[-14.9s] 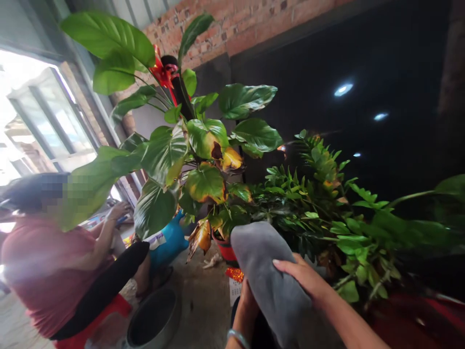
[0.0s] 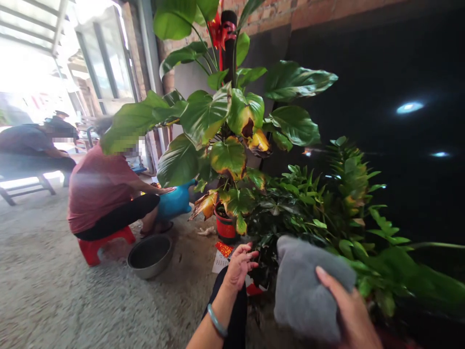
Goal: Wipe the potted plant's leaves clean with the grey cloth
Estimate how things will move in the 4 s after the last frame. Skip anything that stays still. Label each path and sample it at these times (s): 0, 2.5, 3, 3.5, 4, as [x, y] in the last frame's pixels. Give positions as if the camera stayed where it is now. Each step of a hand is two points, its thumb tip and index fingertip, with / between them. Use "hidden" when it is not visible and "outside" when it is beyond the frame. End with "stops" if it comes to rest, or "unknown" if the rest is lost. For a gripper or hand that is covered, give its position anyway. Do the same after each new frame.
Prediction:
grey cloth: [311, 289] [264, 259] [264, 251] [260, 244] [298, 244]
left hand: [252, 257]/[248, 250] [244, 240]/[260, 246] unknown
right hand: [315, 267]/[315, 268] [266, 253]/[264, 252] [267, 245]/[266, 247] [265, 243]/[264, 243] [300, 238]/[302, 241]

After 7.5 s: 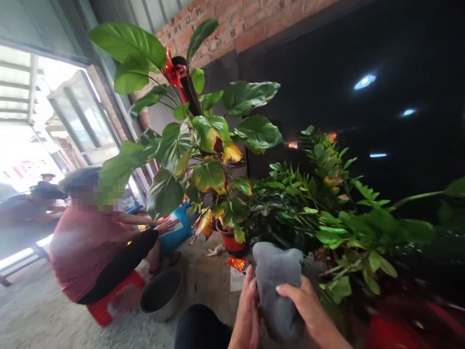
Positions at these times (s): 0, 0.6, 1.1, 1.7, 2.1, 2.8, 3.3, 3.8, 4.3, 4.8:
grey cloth: [279, 288] [264, 295] [243, 267] [252, 268] [258, 270] [243, 226] [253, 243] [258, 265] [269, 281] [277, 275]
left hand: [250, 279]/[251, 267] [259, 293]/[257, 289] [239, 244]/[240, 246] unknown
right hand: [278, 287]/[277, 280] [298, 259]/[300, 258] [303, 245]/[300, 241] [304, 256]/[295, 251] [307, 257]/[296, 253] [309, 253]/[297, 249] [306, 257]/[295, 250] [307, 258]/[297, 251] [308, 258]/[296, 252] [314, 255]/[299, 257]

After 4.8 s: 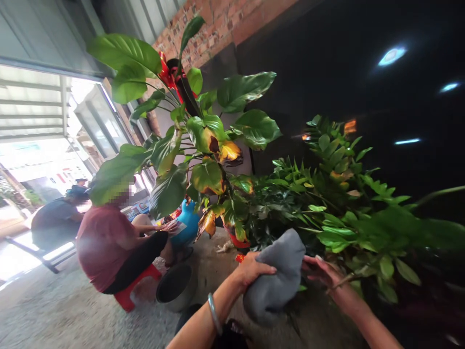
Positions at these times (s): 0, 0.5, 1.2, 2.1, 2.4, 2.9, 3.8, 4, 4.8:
grey cloth: [276, 275] [271, 279] [266, 231] [252, 237] [247, 239] [241, 229] [270, 295] [270, 292] [269, 278]
left hand: [275, 264]/[275, 257] [274, 263]/[273, 257] [263, 234]/[264, 229] unknown

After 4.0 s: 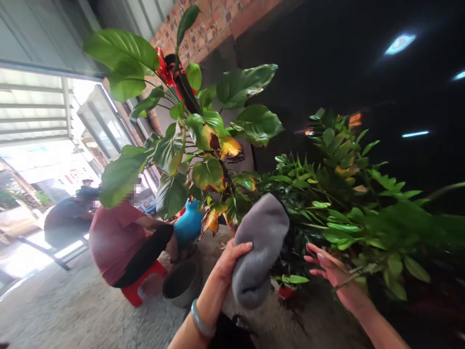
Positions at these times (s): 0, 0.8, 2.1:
grey cloth: [274, 289] [273, 276] [264, 215]

